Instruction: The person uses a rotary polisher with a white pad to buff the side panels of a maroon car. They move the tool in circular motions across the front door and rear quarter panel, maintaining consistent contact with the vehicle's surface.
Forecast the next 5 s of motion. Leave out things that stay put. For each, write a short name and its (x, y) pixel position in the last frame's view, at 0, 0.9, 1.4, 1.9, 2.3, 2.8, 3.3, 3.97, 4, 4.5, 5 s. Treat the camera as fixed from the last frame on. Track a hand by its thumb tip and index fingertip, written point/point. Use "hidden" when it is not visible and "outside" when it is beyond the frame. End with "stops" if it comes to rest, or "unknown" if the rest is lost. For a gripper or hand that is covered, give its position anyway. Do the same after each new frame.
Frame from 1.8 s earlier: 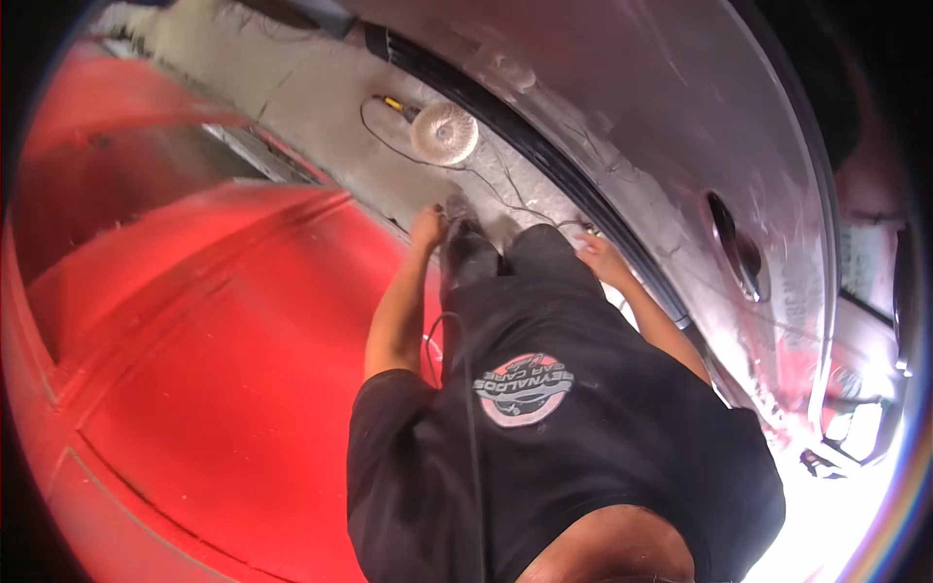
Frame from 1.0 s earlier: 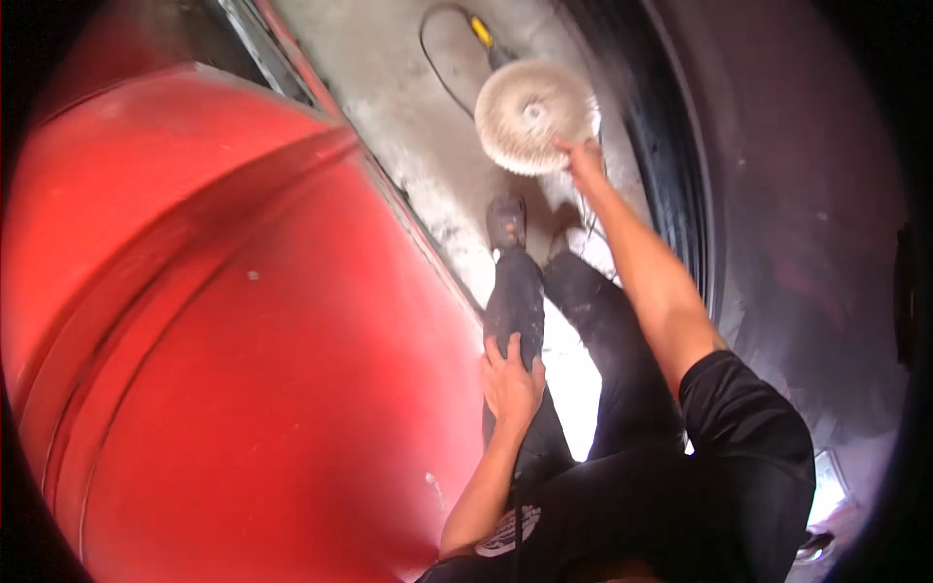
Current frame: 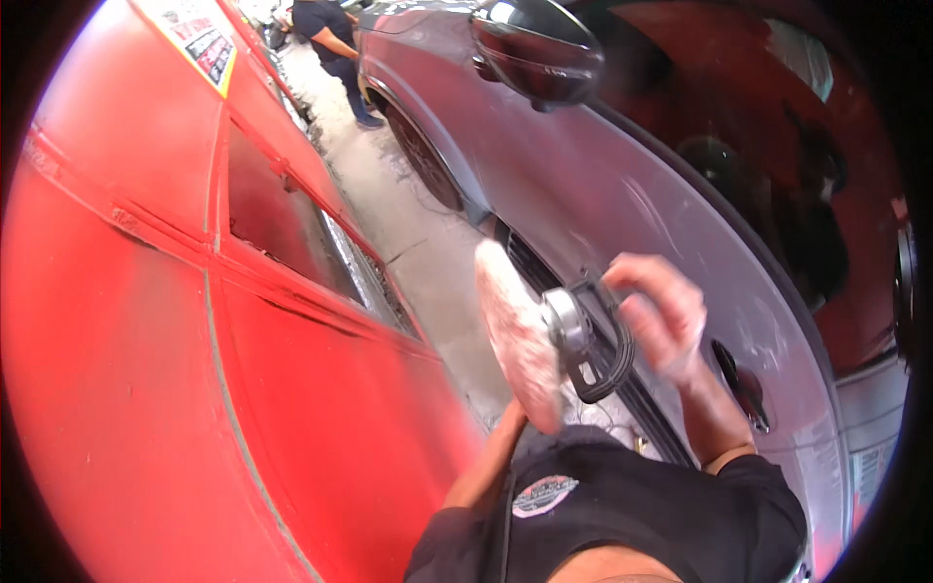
rotary polisher with white wool pad: (554, 338) (489, 209) (537, 233) (483, 173) (503, 180) (481, 142) (478, 144) (544, 206) (555, 213) (497, 159) (484, 157)
left hand: (557, 362)/(561, 331) (508, 240)/(530, 215) (560, 276)/(568, 261) (500, 191)/(505, 188) (522, 211)/(525, 210) (494, 154)/(499, 147) (490, 163)/(495, 156) (555, 251)/(558, 251) (564, 267)/(567, 269) (507, 188)/(510, 184) (495, 180)/(501, 171)
right hand: (621, 307)/(618, 274) (544, 323)/(549, 305) (573, 341)/(585, 326) (519, 248)/(532, 235) (528, 278)/(553, 257) (495, 230)/(524, 225) (486, 216)/(515, 222) (540, 307)/(559, 313) (546, 322)/(563, 327) (498, 245)/(523, 249) (494, 232)/(515, 232)

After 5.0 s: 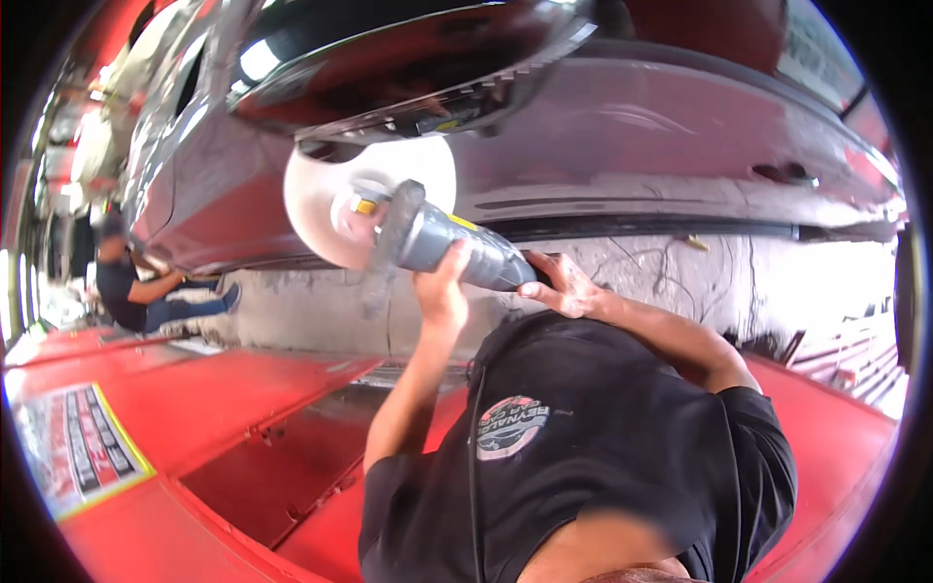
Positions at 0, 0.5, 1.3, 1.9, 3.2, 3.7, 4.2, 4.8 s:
rotary polisher with white wool pad: (397, 226) (629, 206) (514, 217) (387, 234) (414, 220) (577, 212) (613, 188) (749, 163)
left hand: (458, 243)/(444, 225) (671, 263)/(664, 243) (565, 252)/(561, 230) (434, 249)/(426, 230) (472, 246)/(475, 242) (633, 275)/(622, 263) (652, 261)/(651, 243) (765, 250)/(757, 232)
right hand: (522, 290)/(515, 256) (664, 307)/(657, 280) (599, 286)/(595, 248) (490, 273)/(491, 235) (523, 287)/(518, 249) (611, 308)/(622, 282) (619, 287)/(621, 272) (690, 263)/(691, 253)

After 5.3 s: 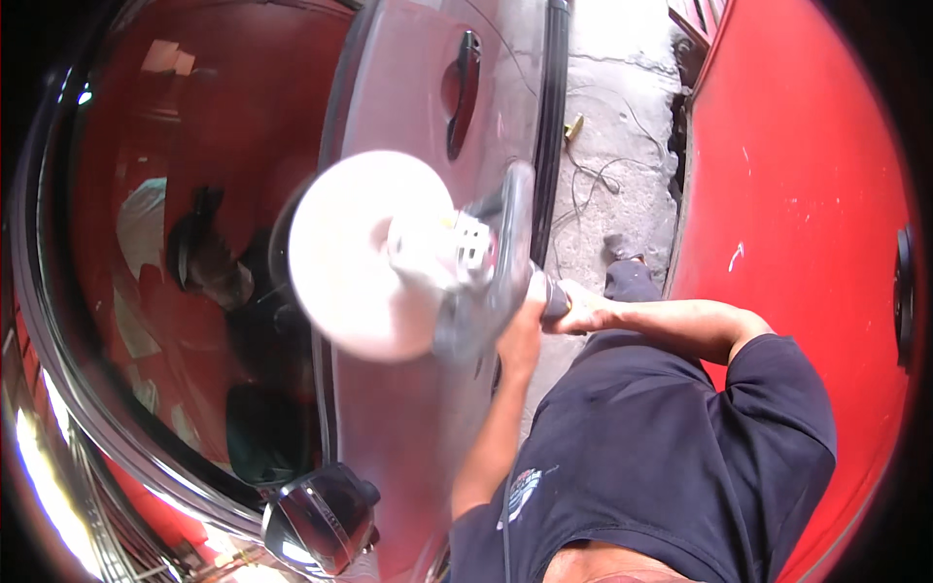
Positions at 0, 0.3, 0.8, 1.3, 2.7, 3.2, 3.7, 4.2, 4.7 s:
rotary polisher with white wool pad: (445, 255) (441, 101) (446, 144) outside (457, 195) (473, 414) (530, 238) (542, 149) (517, 23)
left hand: (546, 283)/(511, 265) (530, 128)/(486, 114) (544, 164)/(492, 148) (508, 10)/(469, 11) (540, 241)/(510, 225) (541, 394)/(522, 384) (581, 266)/(558, 246) (588, 181)/(564, 166) (588, 45)/(556, 33)
right hand: (552, 329)/(541, 319) (536, 216)/(533, 212) (558, 250)/(547, 245) (505, 92)/(502, 100) (532, 310)/(522, 302) (555, 393)/(538, 380) (568, 328)/(564, 325) (583, 249)/(574, 253) (595, 122)/(598, 135)

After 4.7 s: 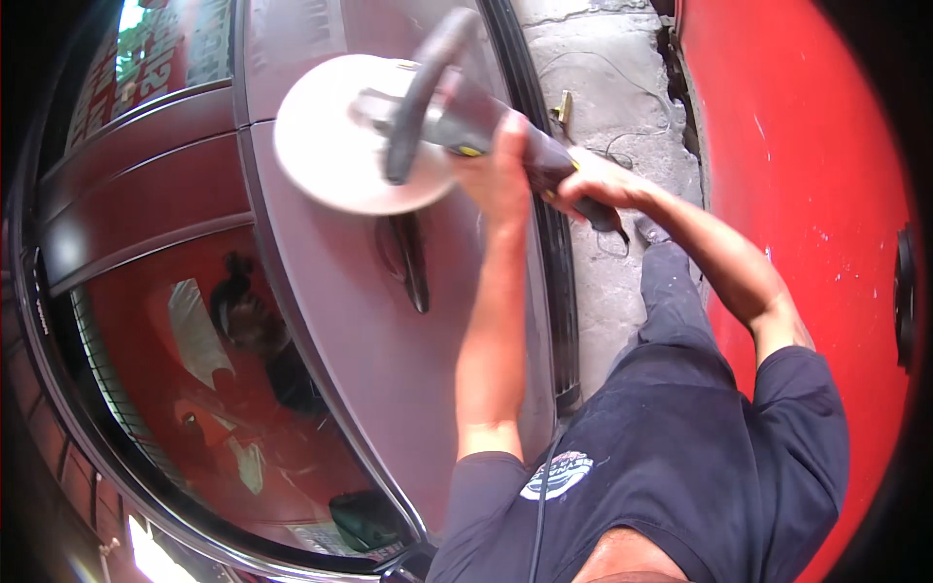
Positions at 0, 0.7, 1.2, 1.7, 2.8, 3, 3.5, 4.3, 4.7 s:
rotary polisher with white wool pad: (423, 120) (524, 261) (540, 313) (524, 182) (516, 324) (528, 376) (547, 514) (528, 452) (535, 524)
left hand: (514, 117)/(473, 106) (567, 294)/(537, 280) (583, 343)/(568, 328) (566, 214)/(536, 204) (561, 369)/(537, 346) (572, 419)/(547, 411) (572, 511)/(562, 501) (577, 465)/(560, 457) (565, 516)/(544, 503)
right hand: (561, 199)/(570, 206) (567, 352)/(561, 349) (582, 379)/(579, 390) (568, 274)/(562, 276) (575, 376)/(561, 362) (583, 415)/(572, 398) (600, 478)/(585, 468) (589, 462)/(582, 451) (592, 492)/(582, 481)

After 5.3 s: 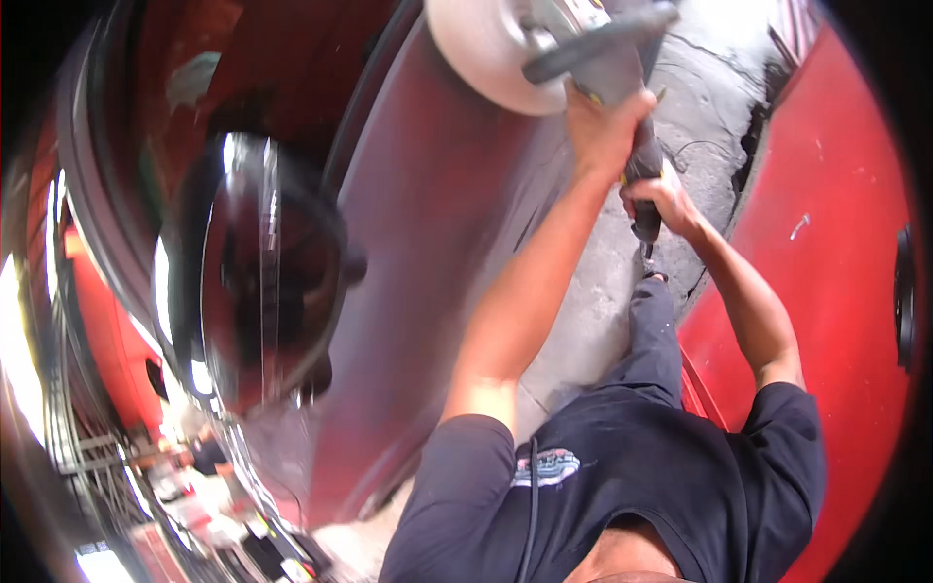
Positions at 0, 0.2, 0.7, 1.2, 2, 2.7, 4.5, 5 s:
rotary polisher with white wool pad: (580, 44) (504, 243) (535, 127) (557, 244) (610, 122) (517, 334) (619, 199) (547, 313)
left hand: (640, 98)/(607, 77) (574, 286)/(567, 265) (630, 184)/(612, 163) (590, 298)/(578, 279) (642, 168)/(627, 148) (540, 367)/(533, 357) (626, 227)/(610, 221) (558, 346)/(544, 338)
right hand: (630, 191)/(625, 188) (588, 315)/(587, 301) (627, 248)/(629, 238) (563, 349)/(561, 335) (604, 225)/(598, 218) (503, 427)/(496, 424) (605, 261)/(590, 264) (533, 384)/(518, 387)

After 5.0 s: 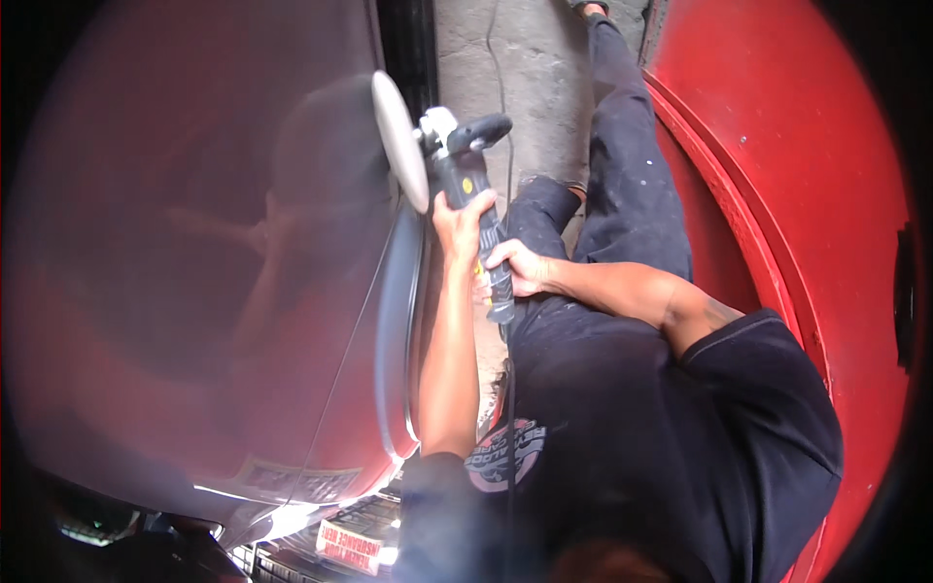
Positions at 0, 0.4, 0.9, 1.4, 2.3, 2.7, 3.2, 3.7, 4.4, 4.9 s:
rotary polisher with white wool pad: (449, 153) (452, 178) (429, 17) hidden hidden hidden hidden outside outside (453, 143)
left hand: (491, 193)/(468, 187) (487, 222)/(465, 215) (476, 57)/(455, 49) unknown
right hand: (490, 258)/(474, 268) (486, 284)/(470, 295) (468, 141)/(454, 152) unknown

